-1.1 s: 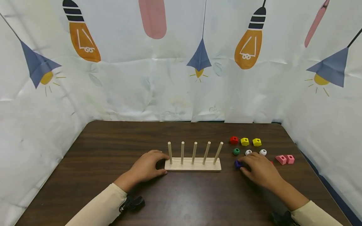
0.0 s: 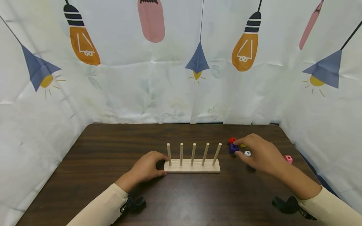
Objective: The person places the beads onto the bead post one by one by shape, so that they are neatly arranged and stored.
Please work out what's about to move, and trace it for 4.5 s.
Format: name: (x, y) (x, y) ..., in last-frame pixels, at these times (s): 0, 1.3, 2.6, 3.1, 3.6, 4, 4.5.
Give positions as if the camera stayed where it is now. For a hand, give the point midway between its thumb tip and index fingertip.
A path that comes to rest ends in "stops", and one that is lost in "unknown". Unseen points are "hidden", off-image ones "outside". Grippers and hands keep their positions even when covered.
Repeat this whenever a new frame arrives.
purple cube bead: (234, 148) (219, 141) (200, 141) (194, 142) (189, 141) (185, 142) (180, 142)
right hand: (231, 151) (216, 144) (197, 144) (191, 144) (185, 144) (181, 144) (176, 144)

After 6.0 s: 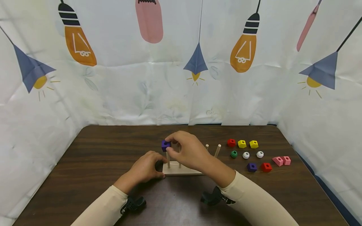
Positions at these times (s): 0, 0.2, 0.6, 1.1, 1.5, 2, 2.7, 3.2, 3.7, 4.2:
purple cube bead: (166, 146) (167, 145) (167, 149) (168, 155) (168, 160) (169, 164) stops
right hand: (161, 147) (161, 147) (162, 148) (166, 148) (167, 153) (166, 158) (166, 161) (173, 171) (193, 183) (214, 180)

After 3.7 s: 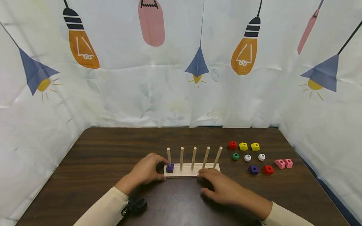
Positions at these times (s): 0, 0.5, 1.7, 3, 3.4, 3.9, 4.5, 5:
purple cube bead: (253, 170) (253, 170) (253, 169) (235, 162) (233, 158) (231, 150) (226, 146) (222, 145)
right hand: (194, 185) (216, 183) (249, 173) (232, 165) (230, 161) (230, 152) (223, 149) (219, 148)

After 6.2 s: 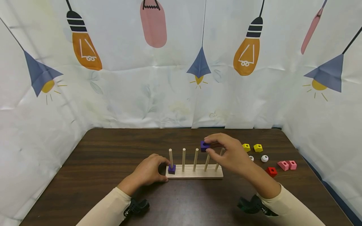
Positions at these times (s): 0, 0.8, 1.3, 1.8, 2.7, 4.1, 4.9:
purple cube bead: (205, 146) (193, 147) (186, 147) (178, 147) (169, 148) (171, 152) (172, 165)
right hand: (202, 149) (189, 150) (182, 150) (173, 150) (164, 150) (166, 150) (172, 156)

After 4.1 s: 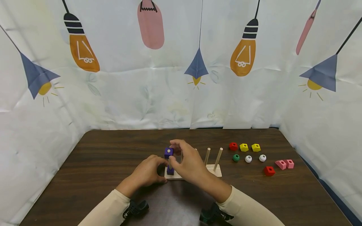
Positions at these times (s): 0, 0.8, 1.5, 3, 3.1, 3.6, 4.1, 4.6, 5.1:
purple cube bead: (169, 153) (170, 166) stops
red block bead: (269, 171) (269, 171) (269, 171) (269, 171) (269, 171) (269, 171) (268, 170) (265, 169) (252, 167)
right hand: (164, 151) (171, 157) (172, 167) (230, 179) (235, 177) (258, 173) (265, 174) (261, 174) (248, 168)

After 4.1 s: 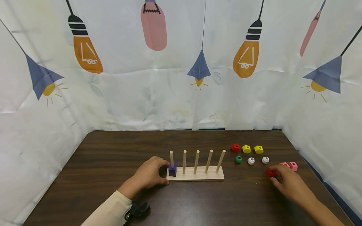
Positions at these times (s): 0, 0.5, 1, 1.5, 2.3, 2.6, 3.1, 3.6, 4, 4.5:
red block bead: (271, 173) (268, 172) (255, 169) (243, 164) (237, 155) (236, 151) (230, 148) (223, 148) (216, 147) (210, 148)
right hand: (268, 177) (264, 177) (251, 170) (240, 165) (235, 156) (233, 152) (228, 149) (220, 149) (213, 149) (207, 150)

